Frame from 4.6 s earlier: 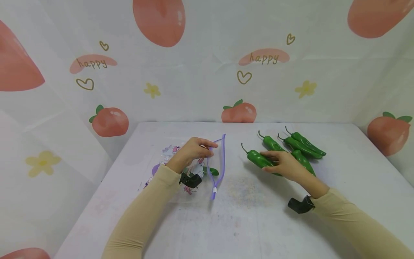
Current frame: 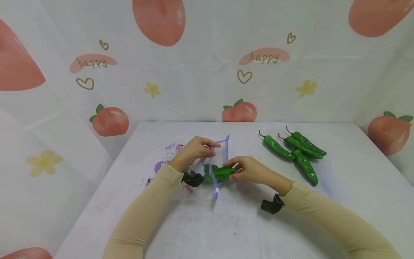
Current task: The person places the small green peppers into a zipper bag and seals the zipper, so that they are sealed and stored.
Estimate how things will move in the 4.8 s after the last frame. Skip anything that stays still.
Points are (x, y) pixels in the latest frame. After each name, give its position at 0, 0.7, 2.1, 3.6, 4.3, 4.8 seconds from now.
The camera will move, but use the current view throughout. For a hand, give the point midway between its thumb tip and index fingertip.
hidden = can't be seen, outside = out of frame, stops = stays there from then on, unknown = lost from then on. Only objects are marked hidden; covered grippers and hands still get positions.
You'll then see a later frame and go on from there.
small green pepper: (219, 174) (215, 175) (208, 180) stops
right hand: (226, 174) (223, 174) (218, 180) (237, 159) (270, 145) (291, 148)

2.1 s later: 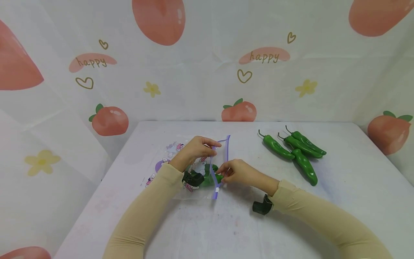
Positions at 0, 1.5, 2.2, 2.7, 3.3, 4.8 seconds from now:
right hand: (218, 180) (237, 158) (270, 144) (291, 148) (302, 157) (304, 168)

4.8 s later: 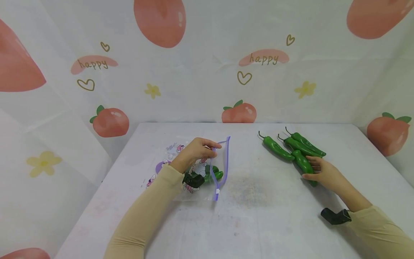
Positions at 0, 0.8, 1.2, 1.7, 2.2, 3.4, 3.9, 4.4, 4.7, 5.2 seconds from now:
small green pepper: (305, 166) (304, 164) (301, 157) (287, 155) (271, 156) (252, 169) (246, 173) (240, 177) (237, 179) (235, 179)
right hand: (304, 168) (305, 166) (302, 162) (285, 157) (270, 159) (248, 172) (243, 176) (238, 181) (237, 183) (234, 183)

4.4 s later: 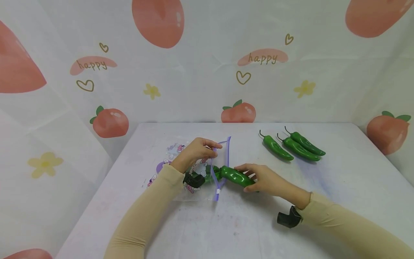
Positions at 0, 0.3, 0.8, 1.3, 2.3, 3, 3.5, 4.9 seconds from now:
small green pepper: (238, 178) (235, 179) (233, 179) (231, 178) (227, 175) (222, 175) (217, 177) (206, 184)
right hand: (237, 181) (236, 183) (234, 183) (232, 181) (230, 177) (229, 174) (227, 174) (221, 181)

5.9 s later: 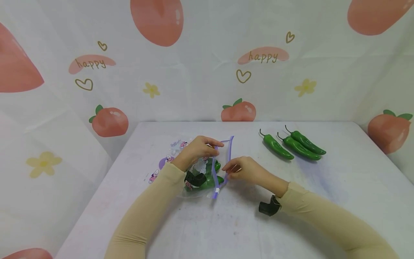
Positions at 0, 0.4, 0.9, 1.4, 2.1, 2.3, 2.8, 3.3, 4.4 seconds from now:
small green pepper: (277, 147) (277, 147) (277, 147) (277, 147) (275, 147) (275, 147) (275, 147) (274, 147) (262, 152)
right hand: (225, 175) (234, 163) (254, 143) (273, 140) (276, 145) (276, 147) (275, 147) (274, 147) (264, 155)

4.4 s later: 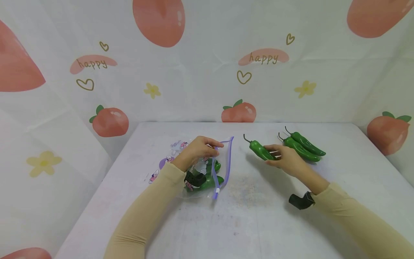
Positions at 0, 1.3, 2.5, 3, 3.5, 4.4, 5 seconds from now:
small green pepper: (263, 153) (246, 169) (233, 174) (230, 173) (229, 172) (223, 170) (219, 171)
right hand: (264, 155) (247, 172) (232, 177) (230, 176) (231, 174) (229, 169) (227, 170)

